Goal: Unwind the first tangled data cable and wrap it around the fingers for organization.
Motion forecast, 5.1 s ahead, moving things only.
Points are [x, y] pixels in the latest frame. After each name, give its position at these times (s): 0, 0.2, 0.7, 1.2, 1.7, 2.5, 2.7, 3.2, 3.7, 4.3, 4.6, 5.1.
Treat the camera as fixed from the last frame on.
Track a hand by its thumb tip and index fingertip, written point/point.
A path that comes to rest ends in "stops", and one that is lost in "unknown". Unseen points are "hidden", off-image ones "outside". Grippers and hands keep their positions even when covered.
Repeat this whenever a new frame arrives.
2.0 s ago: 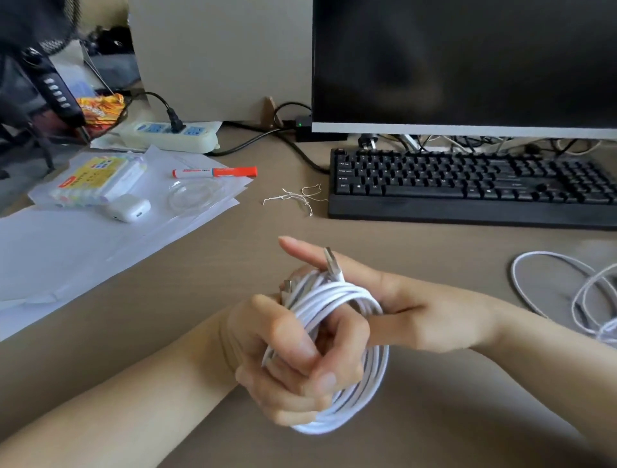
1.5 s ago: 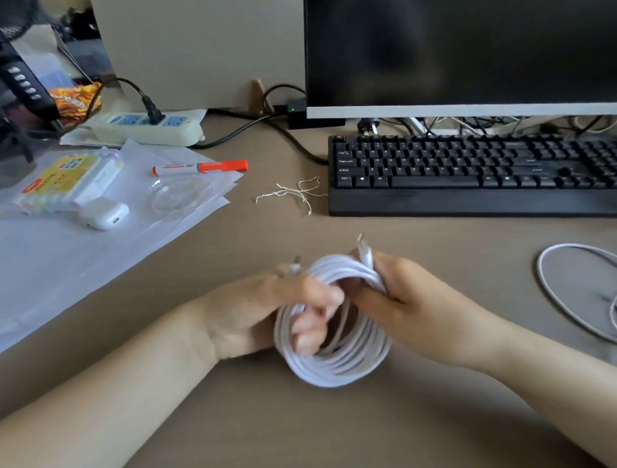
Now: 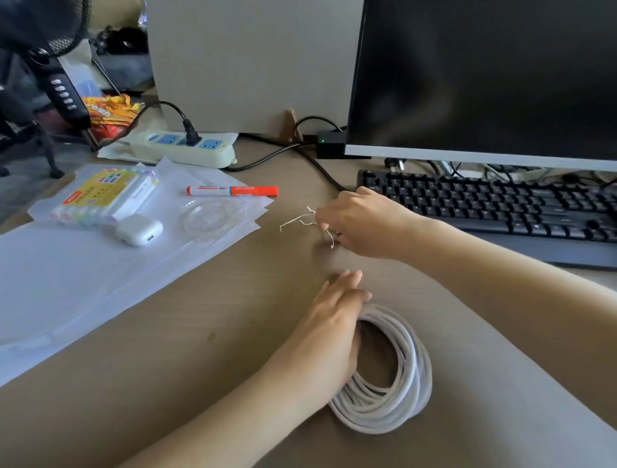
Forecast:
coiled white data cable: [380, 370] [381, 370] [371, 363] [374, 364] [380, 366] [368, 346] [385, 352] [389, 365] [394, 390] [394, 398] [398, 405] [392, 419]
white twist tie: [327, 232] [321, 239] [387, 365] [381, 350] [374, 335] [386, 327] [398, 324] [399, 317] [402, 308] [399, 335] [402, 338] [395, 340]
left hand: [347, 311]/[373, 276] [347, 312]/[375, 284] [334, 317]/[343, 286] [339, 305]/[355, 283] [335, 323]/[345, 311] [342, 298]/[351, 297] [383, 333]/[380, 324] [396, 299]/[406, 301] [397, 313]/[405, 305] [419, 376]/[415, 353] [419, 372]/[422, 356] [421, 406]/[401, 380]
right hand: [338, 226]/[318, 220] [342, 235]/[316, 231] [366, 379]/[381, 375] [368, 359]/[383, 373] [375, 343]/[382, 349] [371, 339]/[377, 343] [389, 328]/[393, 332] [397, 322]/[390, 322] [408, 318]/[405, 298] [406, 322]/[401, 323] [411, 331]/[401, 324] [421, 345]/[390, 322]

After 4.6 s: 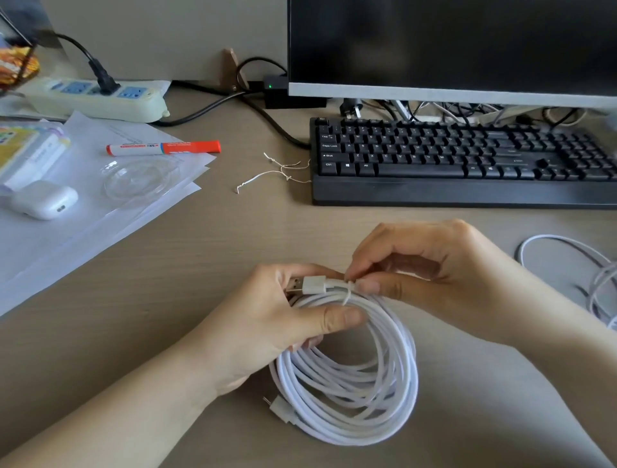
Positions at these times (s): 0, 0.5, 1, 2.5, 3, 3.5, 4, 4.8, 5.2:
coiled white data cable: [345, 362] [336, 378] [326, 382] [317, 370] [330, 370] [318, 356] [310, 311] [297, 296] [297, 296]
white twist tie: [348, 291] [340, 295] [339, 297] [365, 300] [378, 283] [375, 297] [314, 239] [283, 253] [283, 253]
white twist tie: [286, 165] [286, 165] [286, 165] [286, 165] [286, 165] [286, 165] [286, 165] [281, 147] [316, 162]
left hand: [367, 325]/[370, 308] [366, 361]/[345, 336] [376, 349]/[364, 334] [397, 314]/[373, 312] [405, 299]/[379, 289] [387, 308]/[367, 302] [326, 237]/[328, 258] [257, 210]/[265, 217] [252, 205]/[268, 207]
right hand: [360, 284]/[350, 277] [369, 297]/[337, 276] [353, 279]/[360, 288] [364, 299]/[374, 315] [388, 258]/[374, 247] [358, 278]/[385, 310] [370, 212]/[370, 260] [298, 156]/[294, 163] [309, 153]/[312, 174]

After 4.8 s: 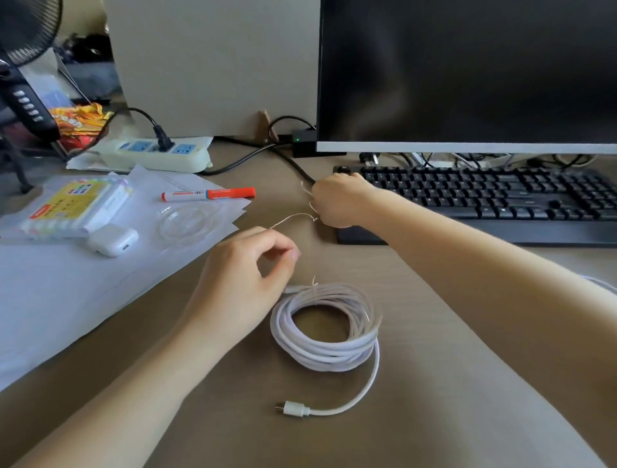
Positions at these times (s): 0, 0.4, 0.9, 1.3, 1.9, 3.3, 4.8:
coiled white data cable: [325, 327] [325, 327] [325, 327] [317, 335] [334, 338] [389, 300] [367, 348]
white twist tie: [314, 288] [314, 288] [314, 288] [310, 295] [316, 301] hidden hidden
white twist tie: [308, 193] [340, 208] [329, 267] [316, 331] [334, 335] [376, 339] hidden
left hand: [292, 250]/[298, 257] [287, 247]/[301, 248] [304, 376]/[335, 327] [280, 348]/[295, 360] [307, 369]/[318, 356] [351, 313]/[372, 303] [375, 285]/[373, 286]
right hand: [324, 201]/[320, 207] [335, 200]/[337, 218] [350, 287]/[358, 310] [343, 304]/[350, 318] [343, 298]/[353, 310] [373, 287]/[351, 299] [384, 276]/[384, 264]

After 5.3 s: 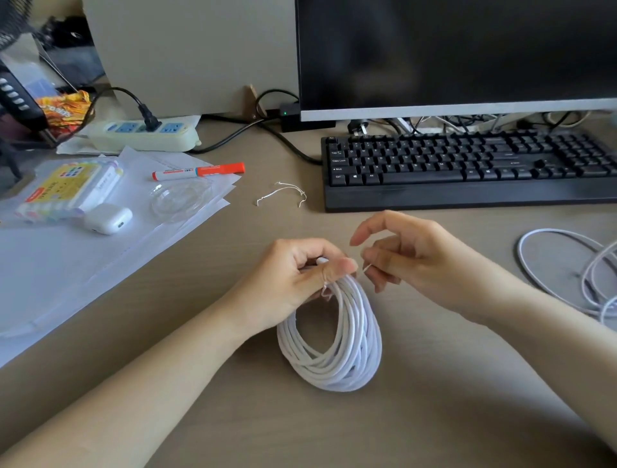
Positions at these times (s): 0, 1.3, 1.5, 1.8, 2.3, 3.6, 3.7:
coiled white data cable: [331, 328] [348, 313] [350, 313] [355, 319] [345, 335] [338, 307] [336, 277]
white twist tie: [347, 278] [354, 257] [354, 256] [361, 261] [356, 270] [357, 263] [355, 251]
left hand: [366, 258]/[357, 277] [368, 271]/[362, 266] [356, 273]/[354, 267] [357, 265]/[339, 270] [365, 274]/[336, 270] [374, 288]/[359, 255] [369, 271]/[352, 252]
right hand: [362, 251]/[351, 248] [353, 247]/[367, 260] [355, 243]/[369, 257] [354, 247]/[370, 253] [359, 258]/[355, 254] [359, 254]/[364, 255] [353, 254]/[367, 256]

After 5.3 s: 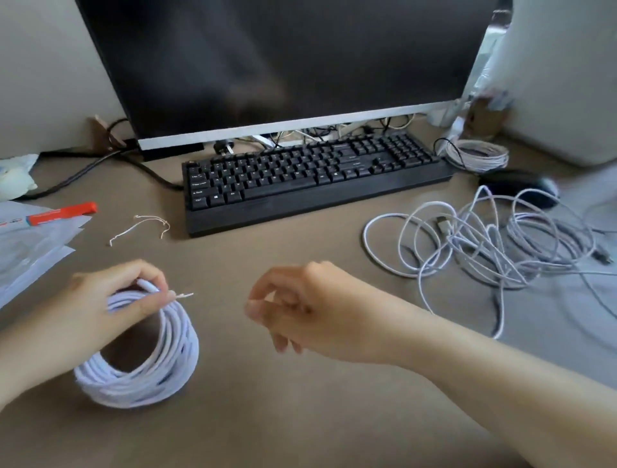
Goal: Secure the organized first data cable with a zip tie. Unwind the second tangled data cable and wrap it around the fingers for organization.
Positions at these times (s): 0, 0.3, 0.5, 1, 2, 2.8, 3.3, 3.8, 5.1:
coiled white data cable: [137, 347] [34, 336] stops
white twist tie: [181, 296] [93, 307] stops
tangled white data cable: [482, 243] [482, 243] [482, 243] [470, 245] [371, 245] [306, 272] [320, 274] [325, 261] [331, 284]
right hand: [243, 304]/[252, 314] [485, 294]/[465, 297] [520, 263]/[508, 242] [504, 233]/[481, 210] [303, 220]/[314, 240] [411, 260]/[402, 248] [392, 254]/[388, 246] [370, 236]/[374, 236] [389, 218]/[389, 234]

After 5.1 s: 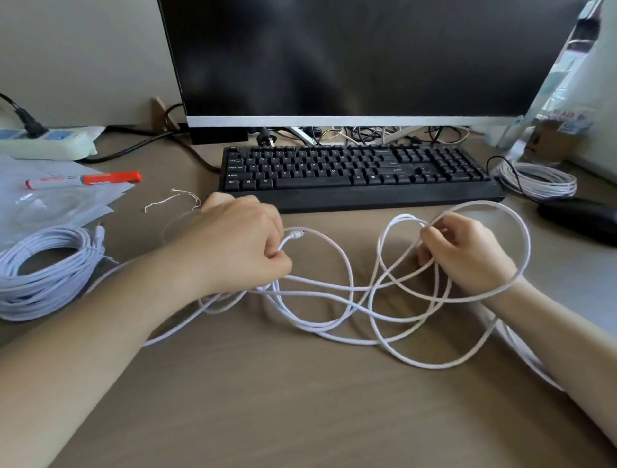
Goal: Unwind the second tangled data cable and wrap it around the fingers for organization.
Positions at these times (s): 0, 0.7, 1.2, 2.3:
tangled white data cable: [347, 285] [333, 269] [340, 251] [334, 253]
left hand: [285, 256]/[251, 268] [310, 270]/[299, 270] [312, 249]/[299, 251] [295, 260]/[277, 272]
right hand: [423, 228]/[420, 245] [451, 222]/[430, 228] [393, 308]/[378, 289] [466, 270]/[461, 271]

